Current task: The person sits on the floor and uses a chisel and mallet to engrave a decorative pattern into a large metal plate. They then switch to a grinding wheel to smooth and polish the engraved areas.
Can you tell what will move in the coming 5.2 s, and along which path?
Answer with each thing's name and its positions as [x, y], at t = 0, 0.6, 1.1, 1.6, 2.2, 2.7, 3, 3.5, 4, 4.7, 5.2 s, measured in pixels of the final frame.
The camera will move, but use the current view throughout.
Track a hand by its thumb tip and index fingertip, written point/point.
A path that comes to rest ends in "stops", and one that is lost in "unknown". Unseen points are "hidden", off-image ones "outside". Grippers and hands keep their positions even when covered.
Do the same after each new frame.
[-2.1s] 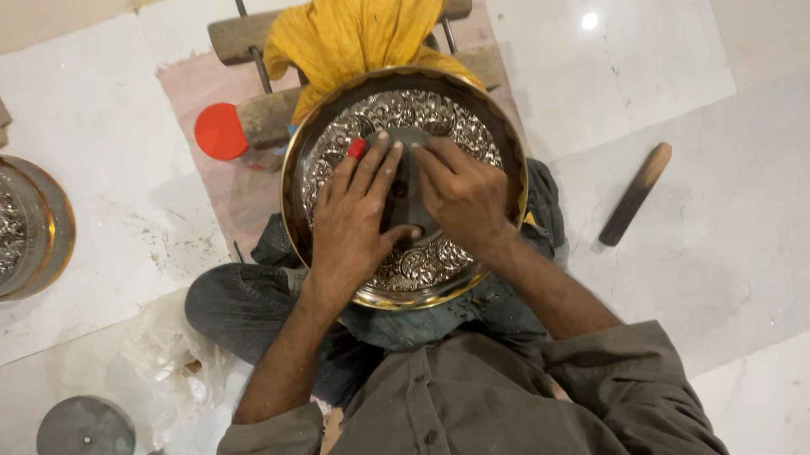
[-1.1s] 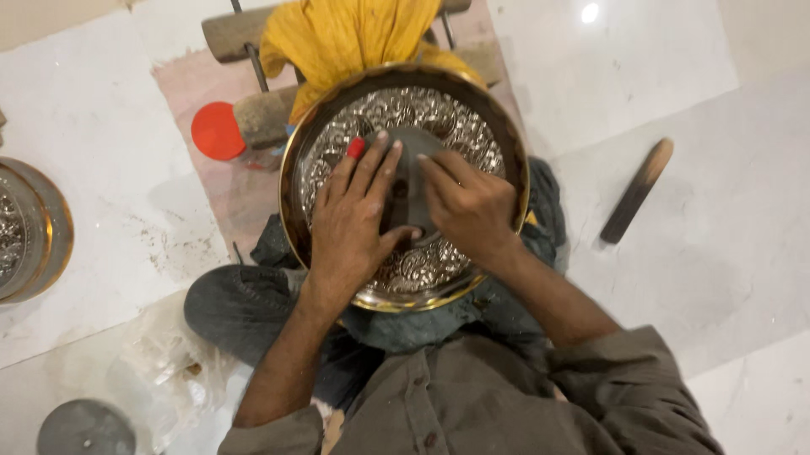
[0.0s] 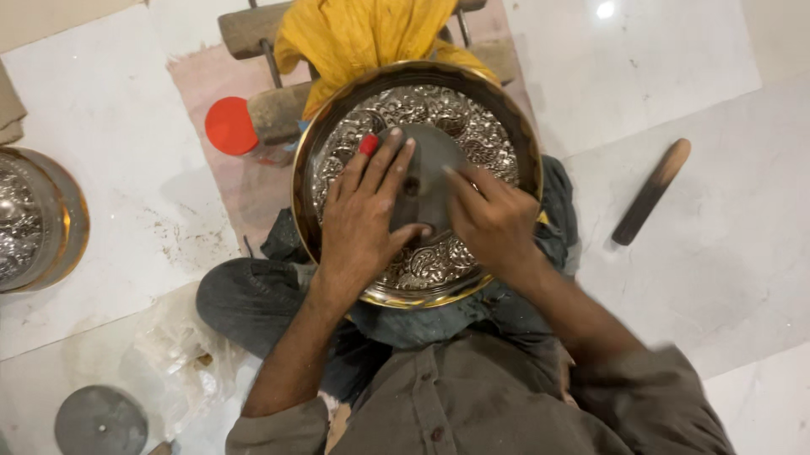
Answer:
small abrasive piece: [448, 171] [459, 183] [451, 177] [424, 139] [461, 189] [432, 148] [451, 175] [431, 143] [456, 186] [450, 170] [464, 183]

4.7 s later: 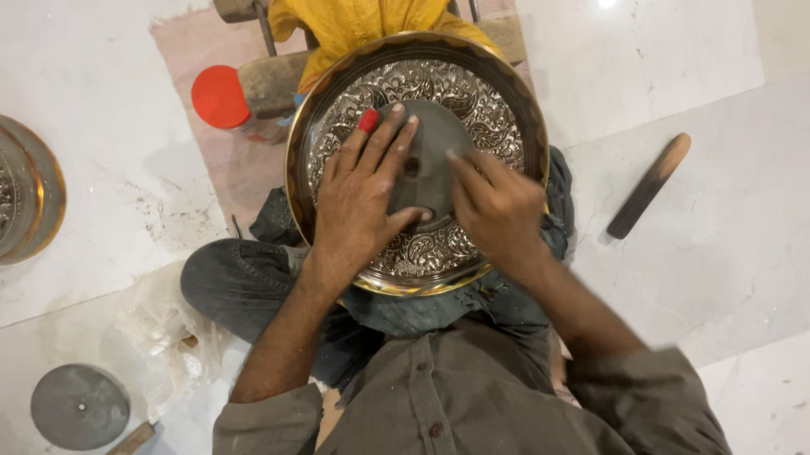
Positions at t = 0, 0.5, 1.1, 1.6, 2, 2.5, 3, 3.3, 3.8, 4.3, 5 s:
small abrasive piece: [451, 154] [465, 168] [446, 147] [466, 176] [459, 170] [434, 124] [458, 162] [439, 131] [465, 181] [444, 145] [461, 163]

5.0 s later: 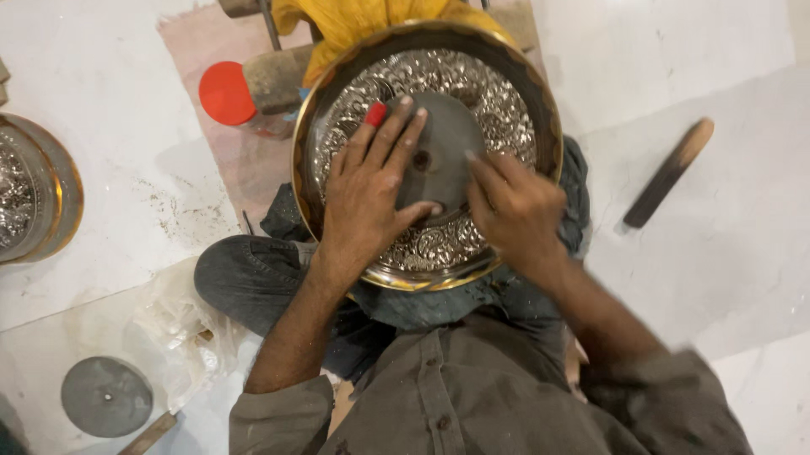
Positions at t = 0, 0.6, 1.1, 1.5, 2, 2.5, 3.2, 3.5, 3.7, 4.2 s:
small abrasive piece: [471, 155] [461, 137] [480, 166] [476, 160] [441, 110] [463, 143] [447, 117] [449, 111] [482, 170] [466, 146]
right hand: [467, 165]/[464, 149] [469, 160]/[463, 142] [470, 166]/[466, 145] [471, 166]/[467, 150] [460, 155]/[456, 139] [468, 165]/[463, 146] [458, 148]/[452, 129] [461, 146]/[458, 129] [480, 177]/[479, 164] [468, 168]/[464, 151]

